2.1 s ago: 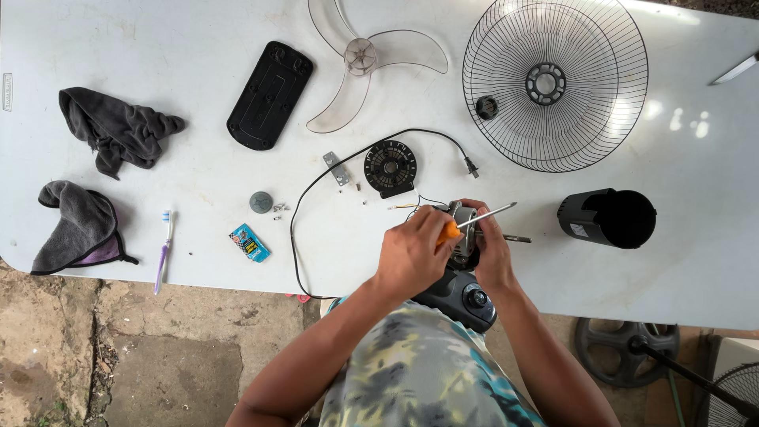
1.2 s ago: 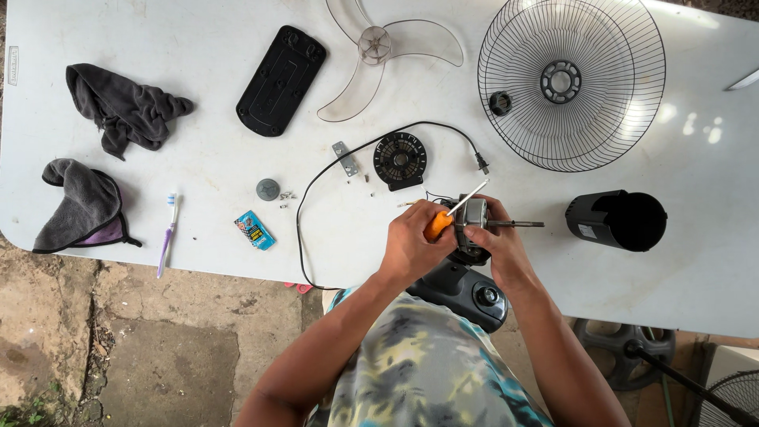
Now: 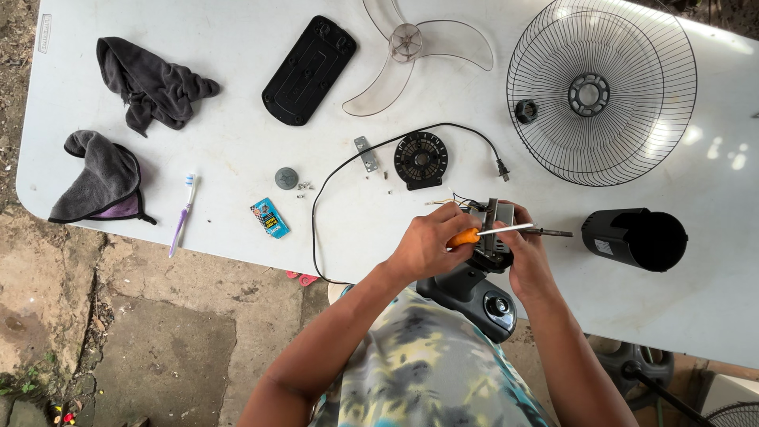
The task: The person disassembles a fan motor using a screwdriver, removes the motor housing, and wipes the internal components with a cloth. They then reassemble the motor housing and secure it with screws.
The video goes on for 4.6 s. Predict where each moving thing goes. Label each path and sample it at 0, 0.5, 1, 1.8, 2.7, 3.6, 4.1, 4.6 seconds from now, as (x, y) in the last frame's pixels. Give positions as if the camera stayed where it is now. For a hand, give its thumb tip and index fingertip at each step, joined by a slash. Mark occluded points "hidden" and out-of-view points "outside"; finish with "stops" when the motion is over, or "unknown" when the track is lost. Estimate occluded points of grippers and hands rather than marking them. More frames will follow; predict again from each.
orange-handled screwdriver: (479, 234) (372, 187) (377, 223) (370, 224) (398, 202) (493, 276) (512, 274) (531, 269)
fan motor with black stand: (492, 249) (484, 245) (487, 243) (505, 246) (535, 248) (545, 237) (516, 231) (509, 237)
left hand: (470, 247)/(477, 224) (377, 193)/(366, 187) (377, 231)/(374, 217) (503, 235)/(502, 231) (392, 204)/(376, 198) (478, 280)/(476, 260) (494, 276)/(491, 253) (501, 271)/(503, 249)
right hand: (497, 226)/(500, 205) (506, 223)/(505, 204) (506, 225)/(506, 205) (542, 212)/(508, 204) (603, 204)/(574, 197) (616, 195)/(562, 186) (573, 202)/(532, 189) (582, 215)/(513, 192)

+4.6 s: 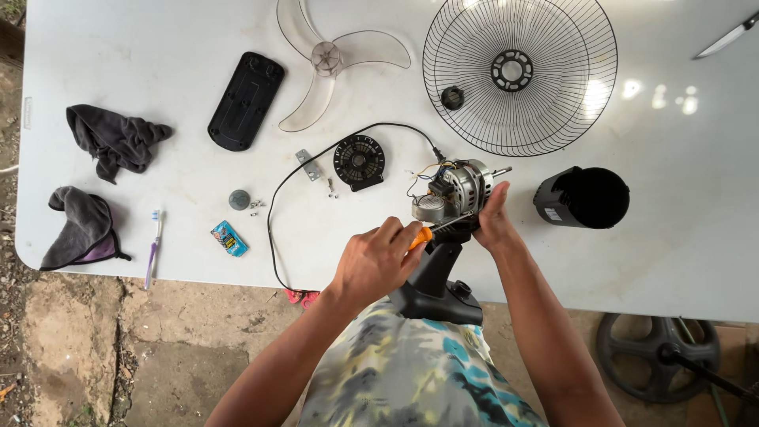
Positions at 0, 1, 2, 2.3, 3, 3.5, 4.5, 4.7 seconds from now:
orange-handled screwdriver: (426, 235) (419, 246) (416, 223) (415, 217) (413, 217) (417, 222) (390, 211) (393, 213)
fan motor with black stand: (453, 219) (455, 221) (458, 216) (459, 214) (464, 215) (464, 214) (440, 204) (444, 203)
left hand: (422, 246)/(418, 225) (418, 233)/(420, 251) (390, 211)/(391, 217) (400, 213)/(391, 205) (402, 217)/(390, 211) (390, 212)/(385, 216) (364, 199)/(355, 192) (374, 209)/(359, 195)
right hand: (508, 184)/(452, 177) (487, 192)/(457, 178) (485, 209)/(468, 188) (488, 209)/(470, 188) (492, 213)/(476, 193) (490, 213)/(476, 190) (461, 201)/(449, 178) (466, 202)/(452, 182)

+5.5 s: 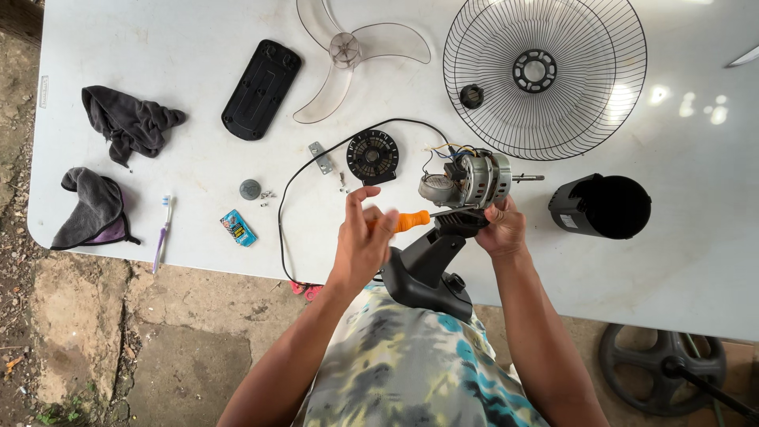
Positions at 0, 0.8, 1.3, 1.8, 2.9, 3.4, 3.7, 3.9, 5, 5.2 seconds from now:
orange-handled screwdriver: (415, 219) (374, 231) (414, 250) (414, 250) (414, 250) (414, 250) (414, 250) (414, 250) (388, 242) (396, 223)
fan motor with black stand: (466, 208) (477, 205) (456, 211) (452, 214) (522, 237) (535, 239) (511, 221) (503, 219) (441, 239) (445, 236)
left hand: (392, 211)/(379, 195) (368, 240)/(362, 229) (433, 214)/(430, 205) (445, 209)/(446, 200) (410, 212)/(410, 212) (443, 228)/(443, 221) (359, 203)/(358, 198) (348, 201)/(349, 191) (408, 208)/(424, 225) (415, 227)/(427, 226)
right hand: (490, 207)/(479, 186) (505, 203)/(494, 181) (476, 205)/(463, 187) (462, 201)/(451, 191) (560, 234)/(532, 209) (574, 241)/(555, 211) (547, 221)/(528, 189) (535, 219)/(519, 187) (458, 271)/(445, 230) (469, 262)/(459, 233)

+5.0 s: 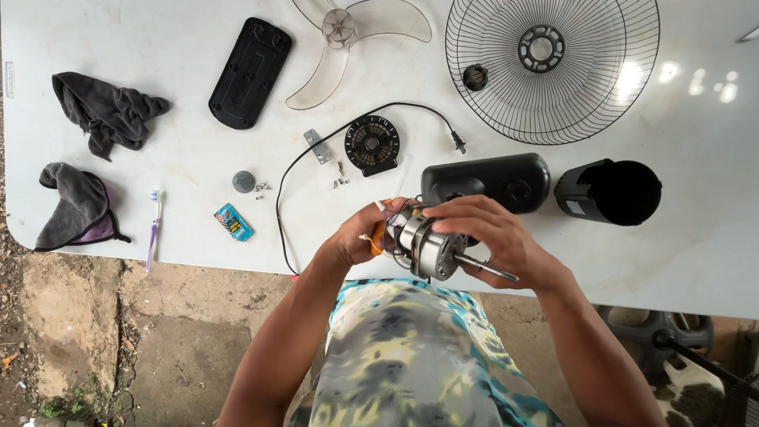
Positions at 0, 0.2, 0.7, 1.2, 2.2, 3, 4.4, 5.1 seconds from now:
orange-handled screwdriver: (378, 235) (387, 214) (443, 242) (439, 224) (458, 201) (471, 214) (439, 211) (451, 208)
fan motor with black stand: (434, 232) (439, 227) (471, 244) (465, 227) (488, 218) (493, 237) (492, 244) (520, 213)
left hand: (400, 197)/(417, 213) (407, 218)/(420, 214) (458, 270)/(459, 243) (455, 246)/(450, 217) (434, 200)/(453, 197) (456, 211)/(468, 208) (435, 244)/(416, 223) (449, 250)/(450, 232)
right hand: (452, 268)/(437, 228) (465, 253)/(454, 226) (497, 242)/(493, 234) (451, 258)/(486, 227) (496, 256)/(504, 212) (509, 266)/(502, 228) (542, 253)/(491, 227) (573, 257)/(568, 166)

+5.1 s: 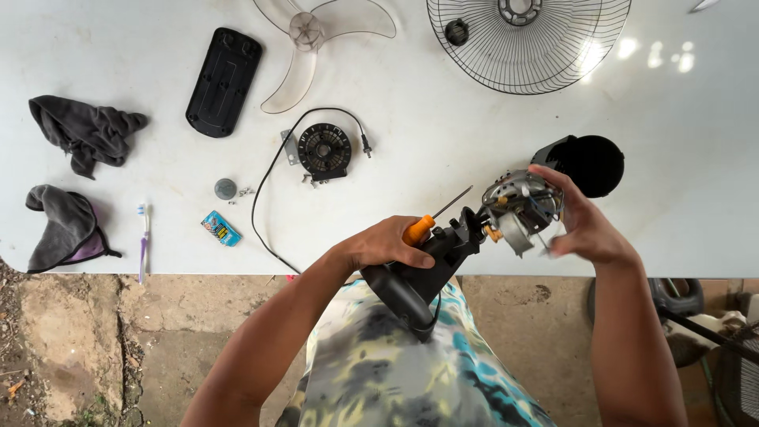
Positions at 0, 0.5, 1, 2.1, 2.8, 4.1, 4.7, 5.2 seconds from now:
orange-handled screwdriver: (426, 224) (427, 224) (440, 230) (425, 231) (435, 225) (439, 237) (443, 230) (444, 230)
fan motor with black stand: (492, 223) (486, 208) (489, 190) (494, 196) (500, 191) (510, 207) (519, 204) (522, 203)
left hand: (427, 266)/(429, 248) (442, 265)/(430, 244) (469, 263)/(433, 240) (428, 243)/(424, 225) (435, 242)/(429, 222) (436, 233)/(441, 236) (443, 237)/(440, 238) (443, 224)/(449, 234)
right hand: (546, 262)/(532, 173) (512, 225)/(528, 158) (509, 193)/(519, 147) (516, 192)/(529, 154) (522, 195)/(536, 152) (530, 217)/(548, 155) (542, 218)/(563, 154) (542, 216)/(565, 153)

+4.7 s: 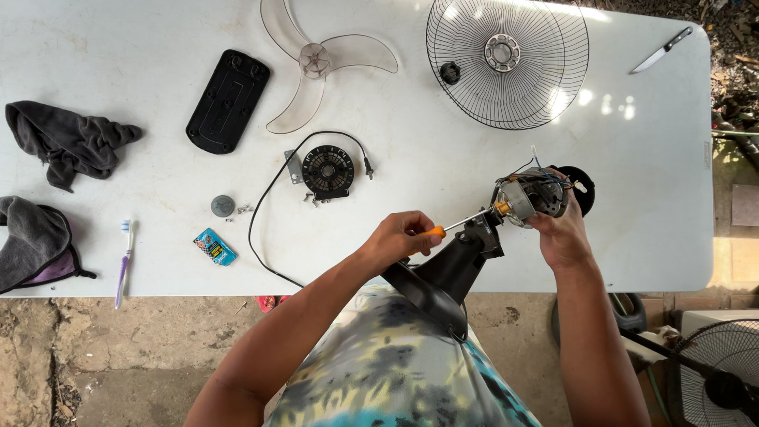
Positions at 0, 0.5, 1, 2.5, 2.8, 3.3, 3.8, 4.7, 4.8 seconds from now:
orange-handled screwdriver: (439, 232) (438, 233) (439, 233) (380, 161) (275, 94) (356, 131) (462, 198) (444, 205) (420, 210)
fan motor with black stand: (505, 211) (506, 211) (507, 209) (464, 197) (470, 192) (478, 199) (486, 200) (504, 219) (510, 229)
left hand: (439, 237)/(434, 240) (439, 226)/(441, 239) (446, 221)/(443, 235) (391, 165)/(383, 158) (280, 103)/(278, 97) (372, 135)/(367, 131) (475, 205)/(464, 202) (463, 216)/(457, 199) (436, 222)/(431, 207)
right hand: (528, 219)/(538, 172) (527, 218)/(539, 172) (528, 215)/(538, 172) (484, 198)/(490, 162) (490, 191)/(491, 163) (498, 198)/(501, 174) (509, 198)/(511, 169) (529, 225)/(544, 186) (537, 239)/(550, 188)

